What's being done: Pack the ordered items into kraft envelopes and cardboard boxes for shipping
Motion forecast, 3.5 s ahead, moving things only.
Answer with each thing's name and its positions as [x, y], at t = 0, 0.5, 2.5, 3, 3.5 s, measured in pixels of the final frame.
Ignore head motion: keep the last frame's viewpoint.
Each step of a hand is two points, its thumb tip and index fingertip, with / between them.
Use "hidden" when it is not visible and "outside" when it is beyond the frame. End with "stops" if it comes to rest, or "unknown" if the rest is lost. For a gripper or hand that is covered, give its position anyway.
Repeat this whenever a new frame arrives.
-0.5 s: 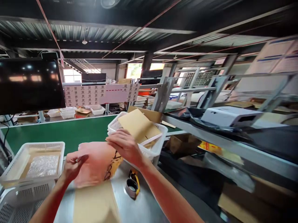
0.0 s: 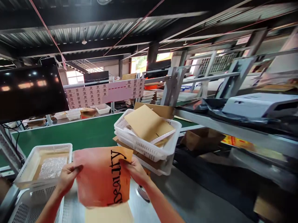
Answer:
kraft envelope: [109, 215] hidden [101, 196] [102, 185] [101, 185]
pink plastic bag printed "beauty": [102, 177] [107, 181] outside outside outside
right hand: [119, 160]/[116, 164] [119, 151]/[120, 157] outside [109, 194]/[111, 199] [119, 199]/[122, 204]

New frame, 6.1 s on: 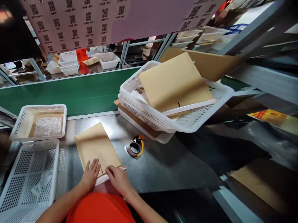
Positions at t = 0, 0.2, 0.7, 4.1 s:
kraft envelope: [97, 151] [97, 152] [95, 155] [94, 158]
pink plastic bag printed "beauty": [106, 186] [100, 189] [100, 189] hidden
left hand: [96, 175]/[101, 164] [91, 179]/[98, 170] [80, 179]/[79, 176] [79, 188]/[89, 176]
right hand: [104, 169]/[103, 170] [95, 166]/[92, 155] [85, 175]/[80, 166] unknown

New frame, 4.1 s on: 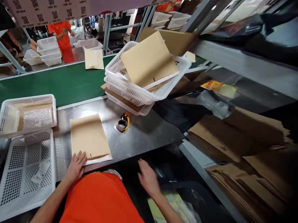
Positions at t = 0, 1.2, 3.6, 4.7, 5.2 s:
white shipping label: [41, 172] [41, 172] [68, 152] [79, 156] [89, 163]
left hand: [79, 168]/[87, 156] [80, 157]/[80, 157] [67, 155]/[64, 154] [76, 147]/[77, 149] [82, 153]/[79, 155]

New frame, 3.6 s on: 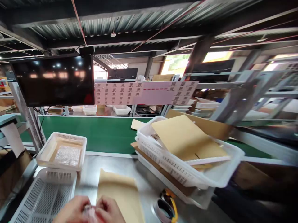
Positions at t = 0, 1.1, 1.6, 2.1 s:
white shipping label: [90, 214] outside outside outside
left hand: [90, 218]/[87, 213] [105, 209]/[101, 216] outside outside
right hand: [95, 211]/[99, 213] [103, 211]/[101, 216] outside outside

